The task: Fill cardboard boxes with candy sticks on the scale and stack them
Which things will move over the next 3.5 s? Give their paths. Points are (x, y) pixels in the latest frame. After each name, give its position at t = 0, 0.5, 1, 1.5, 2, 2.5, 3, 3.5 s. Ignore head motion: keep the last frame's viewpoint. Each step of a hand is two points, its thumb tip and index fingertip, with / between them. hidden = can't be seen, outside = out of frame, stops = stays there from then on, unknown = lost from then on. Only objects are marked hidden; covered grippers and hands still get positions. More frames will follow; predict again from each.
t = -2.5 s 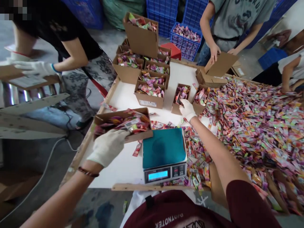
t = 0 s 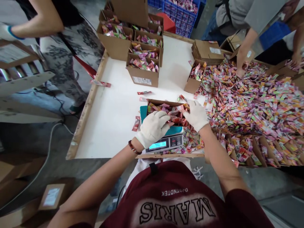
open cardboard box of candy sticks: (169, 114) (167, 113) (167, 113) (167, 113) (163, 115) (106, 87) (113, 83) (114, 91)
open cardboard box of candy sticks: (195, 77) (195, 77) (195, 77) (195, 77) (191, 72) (194, 78) (170, 114) (171, 115)
handful of wrapped candy sticks: (183, 109) (215, 118) (210, 128) (213, 122) hidden hidden hidden hidden
left hand: (172, 123)/(170, 121) (148, 121)/(148, 120) (154, 110)/(156, 111) (157, 109)/(158, 108) (164, 129)/(170, 124) (111, 100)/(114, 103) (125, 98)/(123, 99) (134, 128)/(135, 125)
right hand: (184, 108)/(186, 104) (221, 112)/(220, 112) (217, 121)/(213, 119) (211, 114)/(213, 117) (193, 79)/(192, 78) (193, 85)/(196, 85) (183, 123)/(177, 124) (197, 121)/(196, 113)

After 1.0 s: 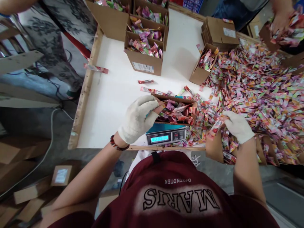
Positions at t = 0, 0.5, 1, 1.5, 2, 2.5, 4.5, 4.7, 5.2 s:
open cardboard box of candy sticks: (174, 110) (174, 110) (168, 111) (102, 75) (110, 70) (112, 82) stops
open cardboard box of candy sticks: (204, 65) (204, 65) (201, 60) (203, 67) (175, 110) (178, 113) (183, 121) (178, 114) (91, 114)
open cardboard box of candy sticks: (222, 147) (222, 147) (222, 147) (222, 147) (222, 147) (222, 147) hidden (224, 144) (172, 112)
handful of wrapped candy sticks: (217, 127) (223, 123) hidden hidden hidden hidden hidden hidden hidden
left hand: (160, 108)/(162, 108) (163, 106)/(164, 106) (168, 127)/(175, 121) (109, 91)/(113, 93) (125, 89)/(123, 89) (136, 124)/(137, 120) (188, 123)/(186, 119) (184, 127)/(184, 119) (95, 125)/(101, 118)
right hand: (226, 120)/(221, 117) (222, 114)/(222, 117) (203, 69)/(202, 69) (202, 76)/(205, 76) (189, 120)/(182, 121) (208, 122)/(207, 113) unknown

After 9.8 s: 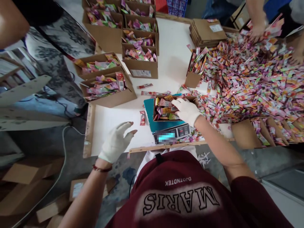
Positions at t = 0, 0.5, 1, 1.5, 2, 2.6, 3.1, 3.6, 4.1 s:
open cardboard box of candy sticks: (175, 108) (175, 108) (175, 108) (175, 108) (175, 108) (175, 108) (140, 108) (111, 109) (108, 105)
open cardboard box of candy sticks: (250, 134) (250, 134) (250, 134) (250, 134) (250, 134) (250, 134) (256, 129) (243, 117) (173, 109)
handful of wrapped candy sticks: (174, 105) (215, 101) (202, 101) hidden hidden hidden hidden hidden hidden
left hand: (135, 130)/(134, 124) (147, 123)/(147, 119) (163, 116)/(164, 112) (169, 99)/(170, 98) (192, 89)/(194, 90) (163, 110)/(163, 109) unknown
right hand: (178, 110)/(172, 104) (209, 106)/(212, 102) (199, 103)/(196, 98) (183, 98)/(179, 96) (198, 95)/(192, 92) (222, 111)/(218, 109) (245, 124)/(253, 120) (237, 121)/(236, 117) (174, 120)/(169, 118)

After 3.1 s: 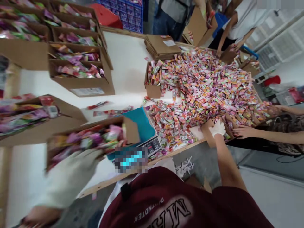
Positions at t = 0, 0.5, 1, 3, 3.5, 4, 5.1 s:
open cardboard box of candy sticks: (77, 142) (25, 152) outside stops
open cardboard box of candy sticks: (216, 130) (198, 124) (115, 136) outside outside outside outside
open cardboard box of candy sticks: (228, 130) (228, 130) (228, 130) (177, 131) (124, 134) stops
right hand: (208, 127)/(213, 121) (197, 127)/(196, 123) (129, 144)/(124, 143) (179, 141)/(179, 139) (137, 141)/(130, 138) (169, 134)/(168, 130) (177, 119)/(180, 108)

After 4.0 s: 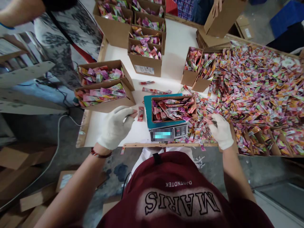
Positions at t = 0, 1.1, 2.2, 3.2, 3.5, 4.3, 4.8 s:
open cardboard box of candy sticks: (173, 109) (173, 109) (173, 109) (94, 121) (105, 102) (106, 92) (106, 92)
open cardboard box of candy sticks: (240, 139) (240, 139) (236, 140) (174, 106) (174, 109) (172, 110) (177, 108)
handful of wrapped candy sticks: hidden hidden hidden hidden hidden (180, 109) (233, 112)
left hand: (135, 115)/(137, 115) (149, 113)/(151, 113) (151, 111)/(151, 111) (100, 131)/(104, 131) (110, 109)/(109, 112) (167, 105)/(166, 105) (169, 107)/(166, 107)
right hand: (208, 121)/(207, 118) (222, 110)/(227, 101) (233, 134)/(237, 134) (181, 118)/(176, 115) (210, 118)/(207, 109) (187, 115)/(181, 115) (236, 117)/(234, 110)

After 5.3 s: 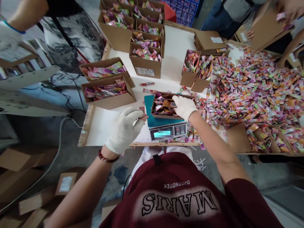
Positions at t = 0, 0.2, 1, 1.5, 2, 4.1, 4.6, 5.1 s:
open cardboard box of candy sticks: (172, 106) (170, 107) (175, 106) (175, 106) (166, 111) (106, 85) stops
open cardboard box of candy sticks: (190, 68) (190, 68) (190, 68) (190, 68) (189, 63) (171, 101) stops
handful of wrapped candy sticks: hidden hidden hidden hidden hidden (208, 119) (166, 104) hidden
left hand: (145, 117)/(145, 119) (143, 119)/(143, 122) (176, 106)/(173, 102) (189, 103)/(190, 101) (164, 121)/(167, 123) (165, 101)/(165, 101) (162, 108)/(166, 100) (145, 123)/(147, 121)
right hand: (175, 108)/(173, 101) (179, 103)/(176, 102) (213, 106)/(216, 95) (209, 103)/(205, 101) (188, 76)/(187, 71) (207, 121)/(210, 119) (173, 108)/(172, 109) (196, 113)/(196, 108)

